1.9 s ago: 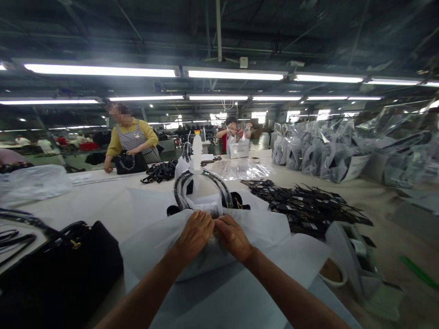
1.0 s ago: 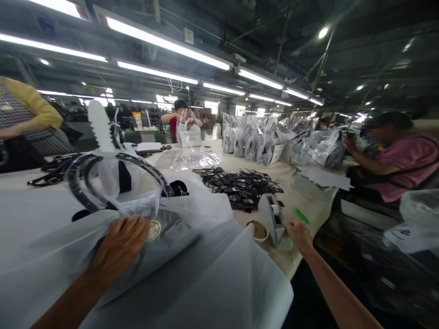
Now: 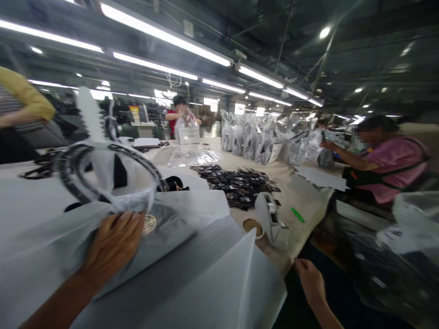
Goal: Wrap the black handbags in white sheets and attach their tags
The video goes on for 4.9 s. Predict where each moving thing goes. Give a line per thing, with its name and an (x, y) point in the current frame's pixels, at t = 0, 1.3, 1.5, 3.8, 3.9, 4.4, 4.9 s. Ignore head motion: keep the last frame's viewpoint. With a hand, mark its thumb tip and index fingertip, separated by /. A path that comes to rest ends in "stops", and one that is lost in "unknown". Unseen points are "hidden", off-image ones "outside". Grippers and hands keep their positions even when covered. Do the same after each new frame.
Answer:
white wrapping sheet: (144, 251) (132, 250) (133, 248) (136, 240) stops
black hang tag with cord: hidden hidden hidden (224, 231) (197, 263) (143, 315) (155, 317)
piece of clear tape: (294, 262) (137, 220) (143, 219) hidden hidden hidden hidden
left hand: (135, 226)/(149, 211) (135, 256)/(146, 236) (149, 279)/(160, 261) (151, 287)/(161, 285) (147, 293)/(161, 289) (109, 310)/(130, 288) (116, 300)/(131, 290)
right hand: (296, 257)/(297, 262) (136, 212)/(150, 232) (145, 219)/(154, 240) (224, 219)/(222, 220) (196, 245)/(194, 248) (149, 294)/(150, 296) (159, 297)/(160, 295)

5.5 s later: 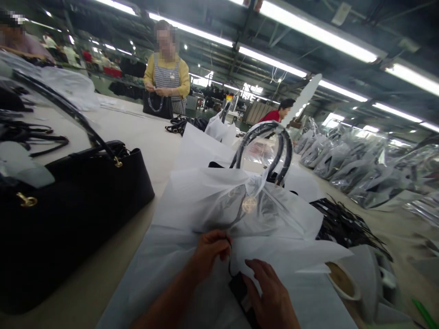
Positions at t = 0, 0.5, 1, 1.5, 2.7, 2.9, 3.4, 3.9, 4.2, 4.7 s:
white wrapping sheet: (244, 212) (244, 212) (246, 218) (248, 226) (264, 234) (270, 240) (313, 239) stops
black hang tag with cord: (242, 294) (255, 275) (269, 277) (264, 233) (249, 226) (253, 231) (243, 223) (238, 204) stops
left hand: (230, 243)/(230, 242) (236, 250)/(237, 250) (232, 188)/(234, 177) (239, 200)/(238, 201) (229, 199)/(227, 207) (230, 203)/(226, 211) (224, 218)/(218, 222) (234, 231)/(231, 223) (225, 216)/(219, 218) (223, 216)/(220, 221)
right hand: (245, 278)/(241, 264) (245, 264)/(234, 268) (263, 265)/(250, 270) (249, 180)/(242, 183) (244, 193)/(240, 191) (244, 199)/(244, 196) (242, 228)/(236, 222) (235, 209)/(234, 213) (233, 206)/(235, 214) (231, 206)/(233, 214)

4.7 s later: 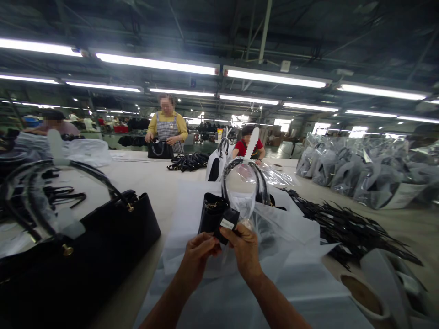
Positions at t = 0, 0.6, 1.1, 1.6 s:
left hand: (216, 238)/(216, 244) (224, 248)/(223, 239) (224, 248)/(226, 234) (221, 239)/(222, 236)
right hand: (222, 228)/(226, 235) (221, 222)/(226, 230) (222, 218)/(224, 223) (224, 220)/(225, 234)

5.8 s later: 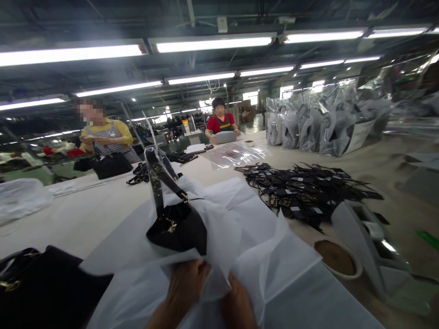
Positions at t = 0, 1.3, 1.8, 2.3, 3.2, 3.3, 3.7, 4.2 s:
black handbag with gold emblem: (180, 233) (179, 162) stops
white wrapping sheet: (216, 242) (173, 164) stops
black handbag with gold emblem: (48, 292) (48, 292) (48, 292) outside (84, 266) (96, 253) (177, 251) (178, 250)
left hand: (204, 265)/(203, 276) (191, 207)/(192, 205) outside outside unknown

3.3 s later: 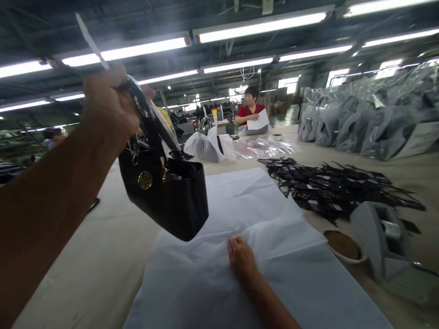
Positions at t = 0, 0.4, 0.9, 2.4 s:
black handbag with gold emblem: (165, 194) (207, 210) (206, 212) (223, 204)
left hand: (126, 55)/(138, 63) (191, 139)/(191, 142) (183, 233)/(174, 217) (149, 282)/(167, 268)
right hand: (231, 246)/(227, 242) (246, 239)/(249, 227) (245, 241)/(250, 226) (263, 233)/(256, 228)

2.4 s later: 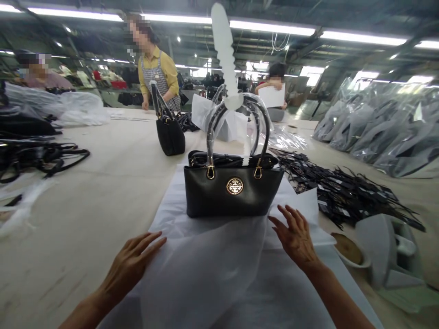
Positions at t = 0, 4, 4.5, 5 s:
white wrapping sheet: (226, 242) (240, 166) (233, 154) (232, 151)
right hand: (275, 225)/(267, 217) (255, 155)/(251, 155) (262, 131)/(261, 133) (274, 128)/(275, 131)

